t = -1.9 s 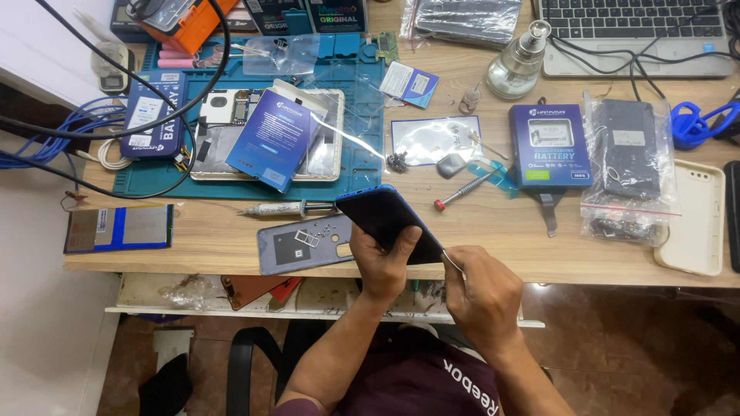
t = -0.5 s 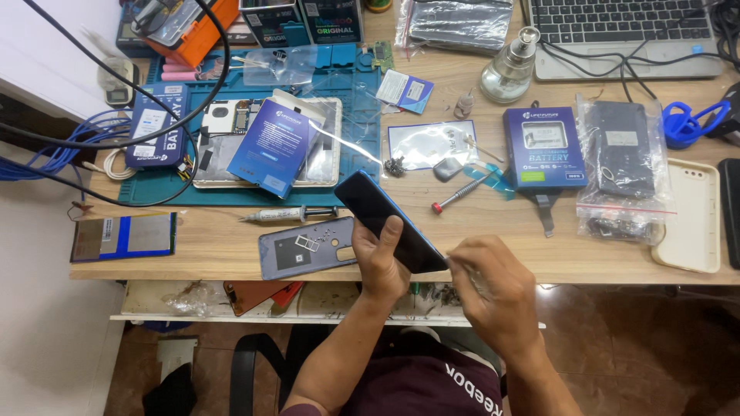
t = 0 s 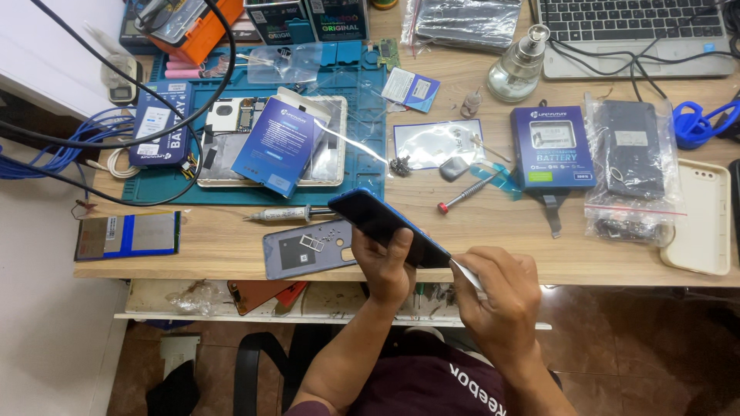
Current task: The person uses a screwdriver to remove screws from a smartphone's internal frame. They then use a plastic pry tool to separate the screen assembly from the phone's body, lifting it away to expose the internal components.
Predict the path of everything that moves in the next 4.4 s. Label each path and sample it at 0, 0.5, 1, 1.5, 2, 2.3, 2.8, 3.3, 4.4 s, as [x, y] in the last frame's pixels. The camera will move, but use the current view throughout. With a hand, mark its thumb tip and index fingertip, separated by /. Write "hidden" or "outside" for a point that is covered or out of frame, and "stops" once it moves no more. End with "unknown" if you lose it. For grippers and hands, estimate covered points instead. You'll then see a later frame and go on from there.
smartphone body with black screen: [388, 229] [382, 236] [386, 241] [392, 246] [404, 249] [404, 248] [409, 240] [414, 228] [434, 229]
flat white plastic pry tool: [466, 275] [460, 276] [461, 278] [464, 281] [468, 286] [466, 278] [471, 262] [474, 232] [477, 197]
left hand: [409, 236]/[387, 223] [406, 246]/[387, 236] [413, 255]/[400, 249] [429, 260]/[420, 261] [446, 270]/[430, 263] [436, 266]/[421, 253] [447, 253]/[437, 244] [450, 239]/[423, 228] [453, 243]/[430, 226]
right hand: [455, 266]/[456, 266] [450, 265]/[452, 267] [456, 268]/[453, 269] [464, 269]/[456, 271] [459, 272]/[459, 277] [452, 265]/[453, 267] [452, 247]/[456, 248] [444, 213]/[449, 216] [472, 194]/[464, 199]

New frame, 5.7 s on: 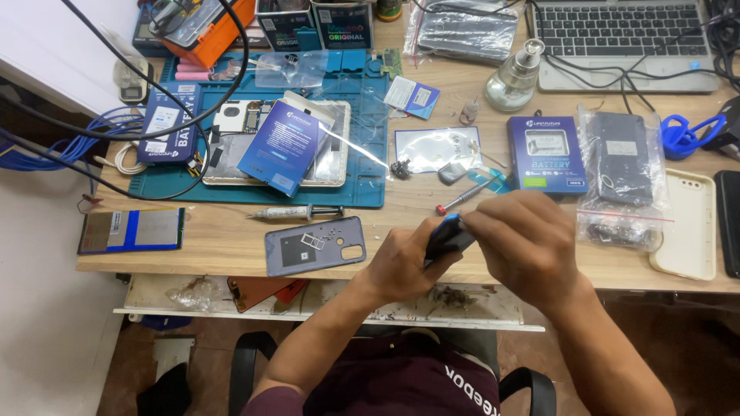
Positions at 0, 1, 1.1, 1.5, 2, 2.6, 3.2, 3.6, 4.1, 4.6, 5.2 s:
smartphone body with black screen: [449, 237] [455, 241] [455, 241] [460, 264] [409, 227] [412, 223] [411, 237] [410, 244] [445, 243] [440, 256] [453, 251]
flat white plastic pry tool: hidden hidden hidden hidden [479, 185] [500, 203] stops
left hand: [457, 258]/[452, 237] [455, 274]/[458, 240] [454, 272]/[457, 240] [465, 277]/[471, 259] [415, 222]/[421, 207] [413, 218]/[435, 198] [416, 235]/[434, 207] [432, 260]/[427, 209] [442, 276]/[447, 232] [418, 274]/[455, 241] [413, 256]/[448, 243]
right hand: [470, 216]/[463, 227] [493, 226]/[478, 229] [494, 226]/[477, 225] [466, 233]/[456, 232] [479, 211]/[480, 195] [447, 200]/[442, 188] [456, 187]/[455, 195] [472, 206]/[471, 192] [482, 227]/[461, 219] [485, 249]/[467, 249] [488, 255]/[472, 252]

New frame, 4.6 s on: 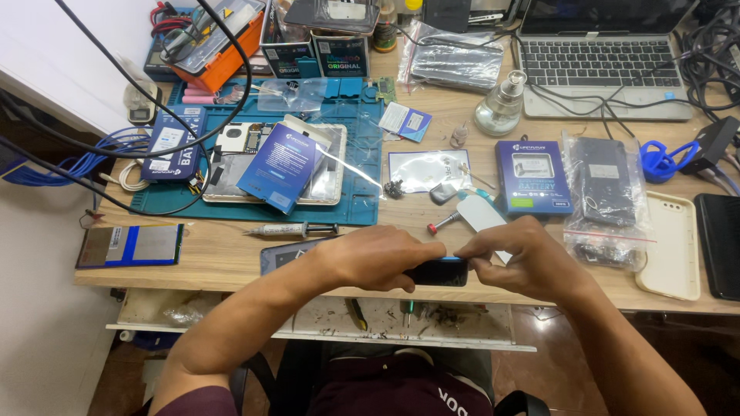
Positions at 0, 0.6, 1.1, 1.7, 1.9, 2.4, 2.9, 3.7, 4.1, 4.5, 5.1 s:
smartphone body with black screen: [430, 272] [443, 267] [439, 264] [434, 211] [415, 215] [416, 226] [435, 249] [442, 250] [448, 247] [451, 250] [455, 254]
left hand: [409, 290]/[445, 257] [405, 272]/[439, 259] [421, 251]/[436, 246] [448, 226]/[397, 133] [437, 213]/[410, 181] [440, 225]/[414, 190] [462, 254]/[435, 209] [465, 281]/[437, 216] [458, 281]/[447, 217] [452, 284]/[464, 223] [443, 281]/[465, 229]
right hand: [473, 265]/[456, 264] [477, 271]/[461, 268] [471, 269]/[455, 265] [469, 265]/[457, 247] [446, 264]/[440, 243] [450, 258]/[483, 201] [468, 244]/[493, 189] [484, 237]/[473, 223] [492, 251]/[478, 224] [483, 252]/[470, 234] [481, 247]/[464, 234]

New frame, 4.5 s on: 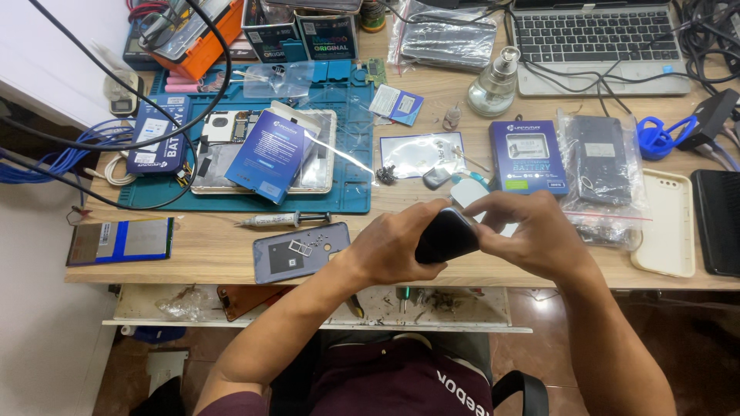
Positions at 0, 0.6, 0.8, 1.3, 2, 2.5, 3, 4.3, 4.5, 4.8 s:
smartphone body with black screen: [444, 236] [448, 239] [448, 242] [443, 244] [442, 247] [440, 246] [431, 247] [398, 234] stops
left hand: [446, 269]/[456, 207] [437, 267]/[457, 213] [434, 269]/[458, 219] [416, 248]/[435, 225] [414, 249]/[452, 211] [409, 255]/[448, 207] [413, 270]/[438, 211] [361, 223]/[409, 203] stops
right hand: [476, 237]/[463, 219] [474, 231]/[456, 219] [478, 232]/[459, 224] [470, 236]/[454, 232] [468, 242]/[468, 231] [457, 243]/[459, 236] [459, 230]/[452, 223] [405, 290]/[427, 251] stops

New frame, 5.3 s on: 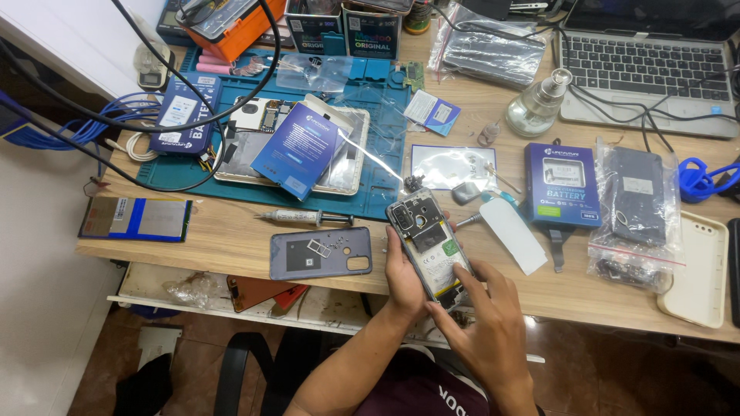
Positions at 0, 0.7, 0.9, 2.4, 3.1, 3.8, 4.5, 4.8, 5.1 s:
blue-edged phone inner frame: [427, 245] [438, 250] [440, 250] [436, 251] [432, 249] [431, 248] [434, 249] [431, 248] [442, 251]
left hand: [389, 234]/[443, 220] [404, 234]/[447, 216] [408, 238]/[447, 222] [412, 240]/[458, 222] [399, 235]/[443, 215] [397, 236]/[436, 213] [413, 240]/[439, 216] [399, 236]/[441, 217] [402, 230]/[443, 218]
right hand: [434, 310]/[457, 274] [458, 234]/[477, 214] [459, 237]/[481, 214] [462, 260]/[476, 215] [461, 276]/[474, 220] [462, 272]/[477, 224] [466, 269]/[468, 252] [425, 337]/[448, 283] [458, 309]/[461, 299]

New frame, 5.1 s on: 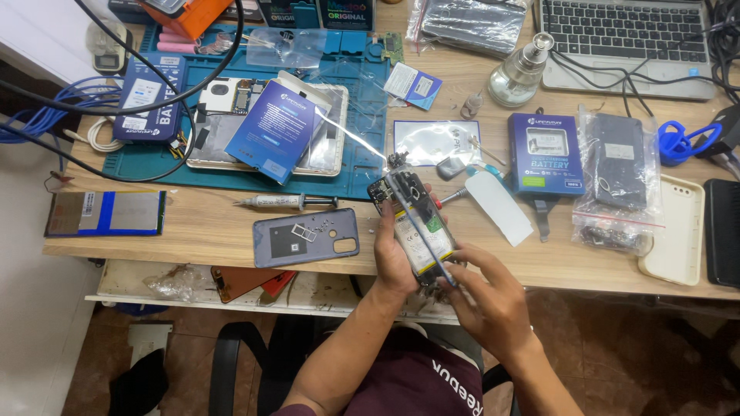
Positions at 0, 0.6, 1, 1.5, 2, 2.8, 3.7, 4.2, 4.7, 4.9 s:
smartphone body with black screen: [414, 232] [418, 226] [420, 225] [425, 229] [426, 229] [428, 237] [416, 238] [422, 282] [412, 270] [409, 251]
blue-edged phone inner frame: [428, 228] [467, 206] [472, 202] [477, 204] [474, 203] [485, 197] [487, 198] [422, 201] [312, 228] [315, 226]
left hand: [386, 209]/[428, 195] [375, 210]/[417, 187] [379, 207]/[420, 187] [387, 206]/[435, 195] [385, 211]/[432, 200] [393, 215]/[427, 198] [380, 213]/[413, 195] [376, 246]/[437, 233] [363, 235]/[425, 213] [363, 218]/[423, 197]
right hand: [446, 285]/[449, 275] [489, 259]/[486, 249] [493, 255]/[515, 232] [483, 260]/[519, 226] [480, 262]/[525, 236] [504, 247]/[531, 222] [518, 250]/[524, 222] [458, 247]/[475, 205] [398, 211]/[363, 196] [409, 229]/[387, 205]

